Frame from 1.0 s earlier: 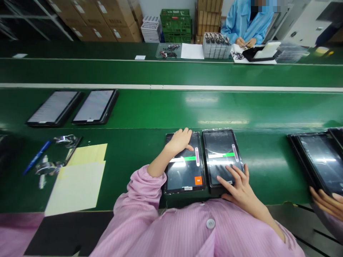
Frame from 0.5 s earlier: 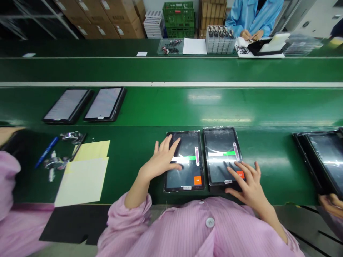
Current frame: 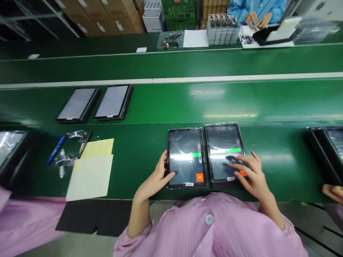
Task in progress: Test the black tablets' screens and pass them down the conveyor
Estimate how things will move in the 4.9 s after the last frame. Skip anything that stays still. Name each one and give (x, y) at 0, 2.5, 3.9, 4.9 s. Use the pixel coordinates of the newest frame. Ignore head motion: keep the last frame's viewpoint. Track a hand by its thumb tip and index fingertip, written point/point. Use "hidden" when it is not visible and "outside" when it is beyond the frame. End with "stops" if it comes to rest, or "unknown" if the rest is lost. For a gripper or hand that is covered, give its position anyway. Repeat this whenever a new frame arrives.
black tablet: (226, 152) (228, 163) (249, 150) (259, 147)
left hand: (174, 170)/(165, 151) (203, 139)/(203, 133) (212, 136)/(208, 129) (189, 110)/(203, 111)
right hand: (236, 169)/(230, 166) (237, 144)/(232, 140) (251, 139)/(256, 127) (223, 158)/(222, 155)

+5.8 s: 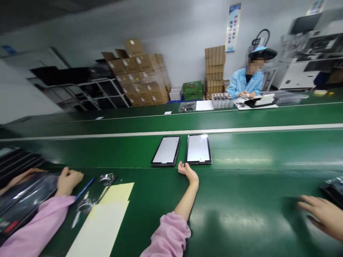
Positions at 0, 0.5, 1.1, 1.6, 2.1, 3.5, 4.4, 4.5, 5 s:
black tablet: (167, 151) (172, 150) (185, 144) (199, 174) (203, 191) stops
black tablet: (198, 148) (203, 148) (209, 143) (238, 187) (253, 211) stops
left hand: (185, 162)/(182, 160) (161, 160)/(167, 154) (177, 163)/(176, 162) (188, 210)/(189, 206) (185, 241)/(186, 236) (189, 216)/(179, 197) (183, 174)/(181, 165) (182, 174)/(182, 166) (180, 176)/(178, 164)
right hand: (301, 217)/(296, 209) (213, 160)/(211, 160) (216, 162)/(218, 161) (269, 207)/(259, 223) (273, 197)/(268, 196) (252, 229)/(245, 216) (268, 221)/(257, 209) (267, 221)/(256, 209) (258, 224)/(249, 213)

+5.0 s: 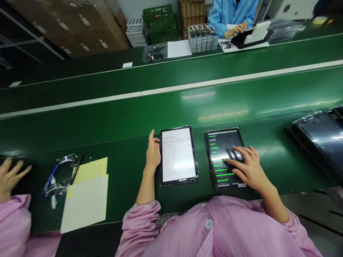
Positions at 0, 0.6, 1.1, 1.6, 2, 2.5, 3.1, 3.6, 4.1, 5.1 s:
left hand: (155, 143)/(154, 130) (156, 142)/(160, 132) (157, 141)/(159, 132) (161, 145)/(154, 132) (167, 158)/(155, 136) (165, 153)/(155, 135) (168, 133)/(168, 124) (185, 139)/(186, 133) (188, 143)/(187, 143) (191, 126)/(190, 134)
right hand: (232, 168)/(225, 160) (234, 168)/(227, 157) (238, 167)/(232, 154) (237, 166)/(230, 153) (233, 165)/(227, 153) (227, 165)/(223, 155) (242, 135)/(233, 127) (240, 131)/(229, 132) (243, 130)/(229, 133) (250, 125)/(235, 128)

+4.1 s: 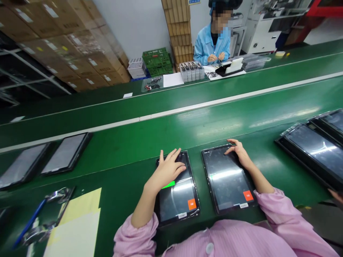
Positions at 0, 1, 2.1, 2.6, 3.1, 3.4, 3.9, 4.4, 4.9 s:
left hand: (185, 164)/(184, 163) (187, 147)/(187, 155) (206, 176)/(207, 165) (180, 155)/(184, 150) (180, 163)/(185, 153) (176, 154)/(182, 151) (182, 182)/(189, 153) (180, 179)/(189, 167) (180, 179)/(189, 165)
right hand: (235, 146)/(224, 150) (240, 141)/(228, 144) (244, 141)/(229, 141) (235, 148)/(226, 151) (229, 168)/(227, 140) (229, 154)/(229, 137) (230, 169)/(228, 139) (237, 162)/(236, 157) (237, 161)/(234, 153)

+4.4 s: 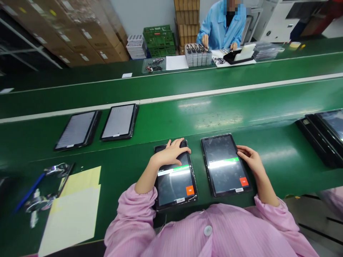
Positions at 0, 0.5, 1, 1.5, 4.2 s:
left hand: (179, 165)/(189, 154) (179, 164)/(189, 152) (180, 164)/(189, 151) (162, 160)/(165, 146) unknown
right hand: (237, 152)/(235, 148) (237, 151)/(234, 144) (237, 151)/(234, 144) (222, 172)/(216, 166) unknown

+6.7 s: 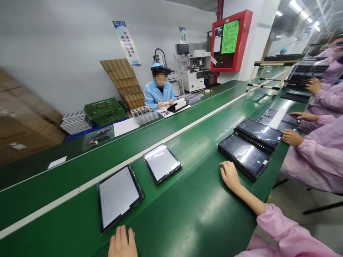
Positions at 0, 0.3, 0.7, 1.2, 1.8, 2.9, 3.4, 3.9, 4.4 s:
black tablet: (119, 196) (122, 191) (124, 185) (148, 231) (154, 244) (157, 247) (156, 252) stops
black tablet: (162, 162) (162, 162) (161, 159) (178, 185) (184, 181) (203, 213) stops
black foam pad: hidden hidden (170, 171) (194, 214) outside stops
left hand: (99, 253)/(113, 234) (101, 229)/(115, 208) (123, 213)/(120, 214) outside outside (134, 245)/(117, 222) outside/(118, 254) outside/(110, 246) (151, 212)/(151, 203)
right hand: (219, 169)/(216, 167) (179, 185)/(179, 178) (176, 166)/(179, 168) (215, 213)/(213, 215) (174, 157)/(174, 158) (192, 183)/(188, 173) (222, 211)/(213, 203) outside/(208, 233) (219, 240)/(209, 223)

